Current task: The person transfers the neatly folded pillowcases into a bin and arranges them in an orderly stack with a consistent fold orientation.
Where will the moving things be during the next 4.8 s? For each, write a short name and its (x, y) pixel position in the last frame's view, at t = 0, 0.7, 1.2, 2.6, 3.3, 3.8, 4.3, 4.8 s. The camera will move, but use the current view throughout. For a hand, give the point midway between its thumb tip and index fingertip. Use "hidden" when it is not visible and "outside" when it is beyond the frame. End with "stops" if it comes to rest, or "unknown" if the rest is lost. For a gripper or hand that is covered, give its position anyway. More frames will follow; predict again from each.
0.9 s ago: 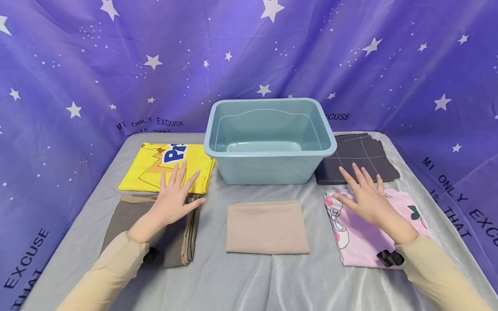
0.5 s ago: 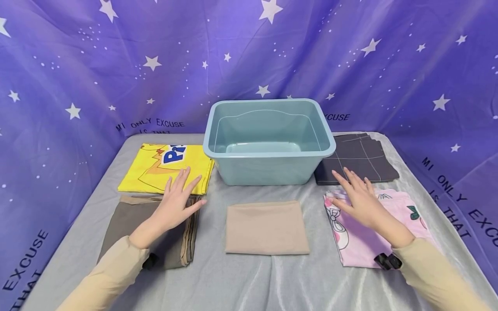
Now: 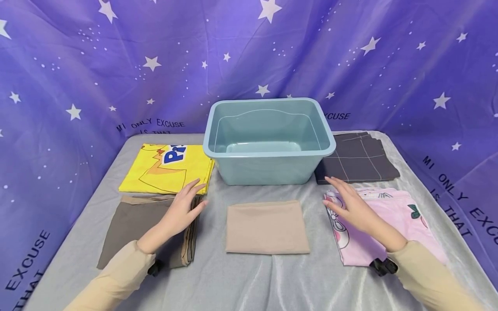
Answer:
beige folded pillowcase: (267, 228) (267, 228) (267, 228) (267, 227) (267, 228) (267, 225) (268, 220) (268, 216)
left hand: (209, 194) (213, 200) (219, 204) (233, 214) (237, 216) (237, 214) (236, 210) (235, 205)
right hand: (330, 190) (320, 199) (318, 207) (308, 211) (303, 216) (305, 212) (306, 208) (308, 203)

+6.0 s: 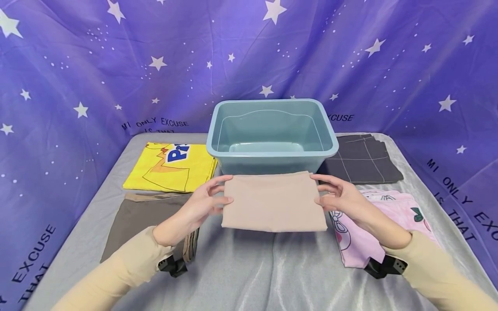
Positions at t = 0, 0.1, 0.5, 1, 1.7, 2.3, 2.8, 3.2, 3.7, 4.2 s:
beige folded pillowcase: (272, 202) (272, 200) (273, 196) (274, 187) (275, 170) (274, 156) (274, 146) (274, 140) (276, 133) (275, 128)
left hand: (236, 189) (235, 188) (234, 181) (233, 172) (233, 155) (234, 142) (236, 133) (237, 127) (241, 119) (241, 116)
right hand: (317, 189) (317, 187) (319, 181) (322, 172) (323, 154) (320, 141) (319, 132) (317, 125) (318, 118) (315, 113)

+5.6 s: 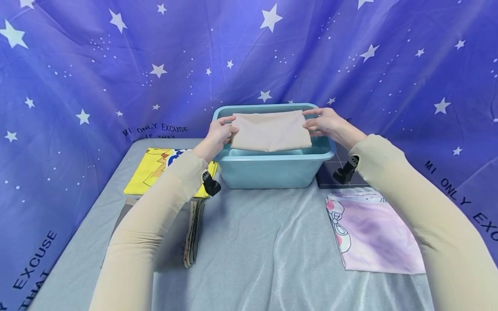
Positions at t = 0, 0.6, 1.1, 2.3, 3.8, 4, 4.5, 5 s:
beige folded pillowcase: (270, 131) (262, 153) stops
left hand: (239, 122) (236, 123) (241, 126) (253, 145) (297, 186) (304, 191) (313, 198) (325, 206)
right hand: (307, 118) (309, 120) (307, 124) (327, 141) (375, 171) (381, 174) (403, 186) (414, 195)

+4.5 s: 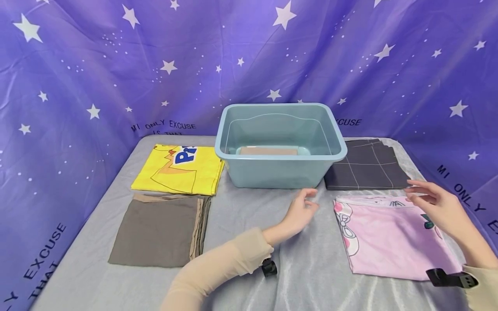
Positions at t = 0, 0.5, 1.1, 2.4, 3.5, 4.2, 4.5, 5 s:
left hand: (323, 199) (335, 207) (344, 214) (350, 219) (352, 221) (355, 224) (354, 226) (354, 229)
right hand: (415, 190) (426, 200) (433, 208) (441, 216) unknown

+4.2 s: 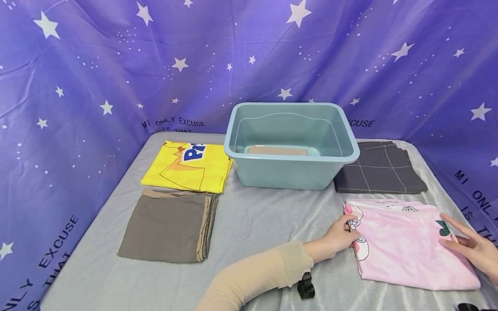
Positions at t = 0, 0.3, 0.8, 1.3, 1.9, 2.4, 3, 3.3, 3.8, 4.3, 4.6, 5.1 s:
pink cartoon-print pillowcase: (406, 244) (406, 244) (406, 244) (407, 243) (406, 237) (404, 233) (397, 230) (392, 229) (380, 226) (365, 223) (358, 220) (343, 217)
left hand: (366, 228) (365, 231) (364, 233) (363, 233) (362, 226) (362, 221) (353, 217) (347, 216) (336, 214) (321, 211) (313, 210) (297, 207)
right hand: (448, 227) (444, 228) (444, 230) (445, 228) (447, 224) (450, 222) (441, 217) (436, 215) (425, 211) (411, 208) (403, 206) (387, 202)

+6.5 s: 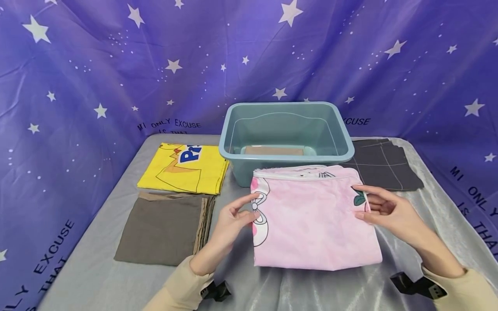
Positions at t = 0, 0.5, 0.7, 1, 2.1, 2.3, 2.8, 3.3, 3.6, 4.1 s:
pink cartoon-print pillowcase: (312, 218) (309, 216) (307, 212) (306, 208) (300, 178) (299, 174) (296, 165) (295, 156) (294, 151) (293, 144)
left hand: (262, 205) (257, 203) (255, 200) (253, 195) (250, 163) (249, 160) (247, 150) (249, 142) (250, 138) (251, 132)
right hand: (361, 203) (360, 200) (361, 198) (360, 193) (353, 160) (351, 157) (346, 147) (341, 138) (339, 134) (337, 128)

